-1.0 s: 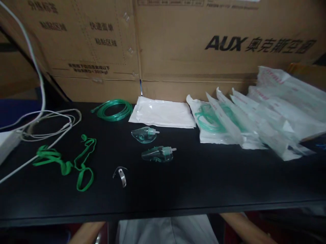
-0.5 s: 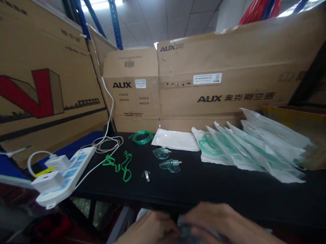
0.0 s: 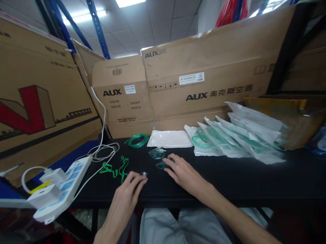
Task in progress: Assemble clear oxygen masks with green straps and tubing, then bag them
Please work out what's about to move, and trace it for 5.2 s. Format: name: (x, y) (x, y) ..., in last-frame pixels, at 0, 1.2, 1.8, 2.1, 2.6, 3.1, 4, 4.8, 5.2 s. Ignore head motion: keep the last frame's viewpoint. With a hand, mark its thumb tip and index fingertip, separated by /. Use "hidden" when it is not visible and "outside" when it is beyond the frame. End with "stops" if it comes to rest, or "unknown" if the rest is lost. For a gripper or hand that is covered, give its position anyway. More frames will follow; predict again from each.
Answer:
clear green oxygen mask: (162, 165) (184, 176) (185, 179) (186, 181) (185, 179) (187, 171) (188, 178) stops
curved metal nose clip: (145, 175) (174, 175) (174, 177) (176, 180) (174, 178) (176, 165) (180, 171) (183, 173) (183, 172)
left hand: (145, 183)/(148, 181) (175, 178)/(176, 173) (174, 180)/(175, 172) (177, 183)/(179, 174) (176, 178)/(174, 172) (180, 168)/(182, 172) (181, 172)/(181, 173) (181, 174)/(181, 180) (183, 174)/(181, 180)
right hand: (167, 171)/(162, 163) (183, 180)/(178, 173) (185, 180)/(180, 176) (185, 183)/(179, 178) (185, 185)/(177, 177) (186, 179)/(185, 167) (187, 172)/(185, 171) (187, 170)/(185, 176) (185, 172)/(184, 177)

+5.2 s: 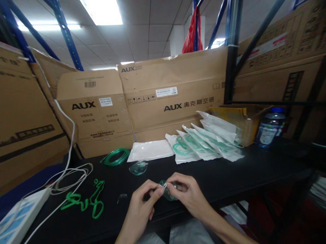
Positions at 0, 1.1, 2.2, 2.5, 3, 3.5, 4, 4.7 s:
clear green oxygen mask: (169, 191) (169, 198) (169, 198) (168, 199) (169, 202) (170, 200) (169, 192) (169, 191)
left hand: (163, 188)/(163, 195) (163, 189)/(164, 199) (162, 190)/(158, 203) (163, 189)/(158, 202) (165, 191)/(160, 205) (166, 191)/(164, 202) (163, 187)/(164, 190) (164, 189)/(165, 191)
right hand: (165, 186)/(165, 191) (169, 188)/(166, 194) (167, 190)/(165, 195) (166, 191)/(163, 197) (167, 190)/(163, 197) (168, 193)/(166, 194) (170, 185)/(166, 187) (169, 187)/(167, 189)

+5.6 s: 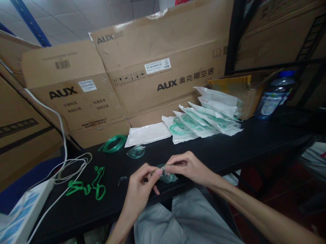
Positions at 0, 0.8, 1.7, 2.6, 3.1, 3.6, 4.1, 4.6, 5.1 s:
clear green oxygen mask: (168, 175) (163, 166) (166, 168) (160, 179) (160, 179) (156, 178) (159, 176) (158, 180) (162, 173)
curved metal nose clip: (164, 169) (157, 168) (158, 167) (159, 173) (160, 174) (159, 172) (161, 170) hidden hidden
left hand: (162, 171)/(163, 175) (157, 166)/(159, 165) (161, 172)/(164, 172) (155, 172)/(154, 175) (156, 175)/(154, 180) (153, 173)/(150, 176) (159, 176)/(161, 172) (163, 179)/(164, 174) (121, 177)/(124, 171)
right hand: (165, 170)/(164, 172) (159, 180)/(156, 159) (160, 175)/(155, 165) (161, 189)/(156, 175) (161, 186)/(156, 176) (162, 188)/(155, 175) (165, 176)/(160, 174) (165, 175)/(161, 176) (166, 165)/(162, 166)

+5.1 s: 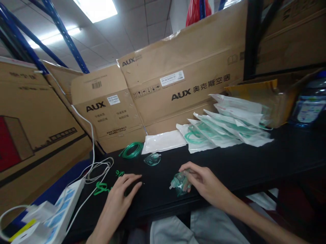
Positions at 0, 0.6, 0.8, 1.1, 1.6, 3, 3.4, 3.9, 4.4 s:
clear green oxygen mask: (180, 183) (180, 186) (180, 187) (180, 188) (181, 185) (196, 149) (194, 152) (191, 154) (187, 154)
green elastic strap: (119, 174) (119, 174) (119, 182) (116, 179) (144, 156) (178, 175) (180, 167) (181, 169) (175, 166)
left hand: (140, 182)/(142, 177) (121, 175)/(121, 175) (126, 191)/(123, 190) (118, 176)/(115, 178) (145, 142)/(140, 143) (187, 172)/(187, 168) (177, 165)/(179, 167) (181, 172)/(181, 171) (178, 155)/(177, 157)
right hand: (183, 174)/(179, 175) (182, 176)/(178, 178) (183, 177)/(178, 178) (183, 178)/(178, 179) (183, 176)/(179, 177) (203, 145)/(200, 147) (201, 146)/(197, 148) (196, 149)/(192, 151) (190, 154)/(188, 147)

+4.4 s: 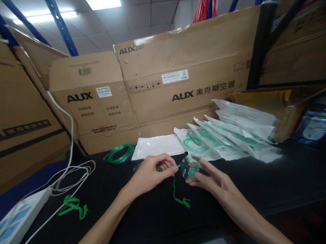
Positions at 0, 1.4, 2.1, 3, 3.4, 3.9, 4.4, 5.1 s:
clear green oxygen mask: (190, 167) (189, 173) (188, 176) (188, 181) (192, 184) (187, 180) (181, 175) (197, 174)
green elastic strap: (175, 184) (177, 191) (177, 194) (180, 189) (181, 189) (181, 183) (182, 181) (188, 192)
left hand: (179, 168)/(177, 170) (184, 176)/(185, 179) (186, 175)/(186, 171) (193, 193)/(191, 176) (192, 189)/(192, 179) (185, 183)/(186, 175) (181, 180)/(181, 173) (192, 194)/(187, 184)
right hand: (195, 170)/(191, 157) (190, 178)/(187, 165) (190, 178)/(190, 164) (192, 181)/(190, 181) (195, 179)/(193, 184) (205, 173)/(205, 178) (218, 167)/(214, 172) (198, 170)/(191, 164)

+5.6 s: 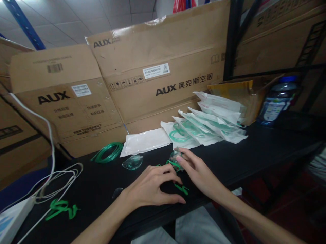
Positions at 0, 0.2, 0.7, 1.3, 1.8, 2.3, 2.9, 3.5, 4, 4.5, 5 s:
clear green oxygen mask: (176, 161) (177, 161) (180, 155) (178, 162) (173, 169) (173, 166) (175, 167) (175, 178) (174, 177) (174, 173) (174, 174)
green elastic strap: (177, 182) (177, 182) (173, 164) (163, 169) (159, 179) (160, 180) (160, 182) (161, 180) (165, 172) stops
left hand: (185, 205)/(182, 187) (189, 203)/(182, 185) (171, 169)/(175, 167) (163, 159)/(165, 157) (163, 159)/(166, 157) (163, 160)/(166, 158) (166, 162)/(174, 159) (168, 164)/(171, 164) (176, 175)/(175, 165) (169, 174)/(172, 167) (173, 175)/(175, 169)
right hand: (177, 157)/(173, 151) (177, 157)/(173, 151) (179, 154)/(175, 148) (177, 168)/(174, 156) (173, 176)/(166, 162) (174, 172)/(166, 160) (172, 177)/(170, 159) (175, 167)/(173, 169) (174, 169)/(172, 171) (184, 167)/(181, 171) (191, 167)/(187, 171)

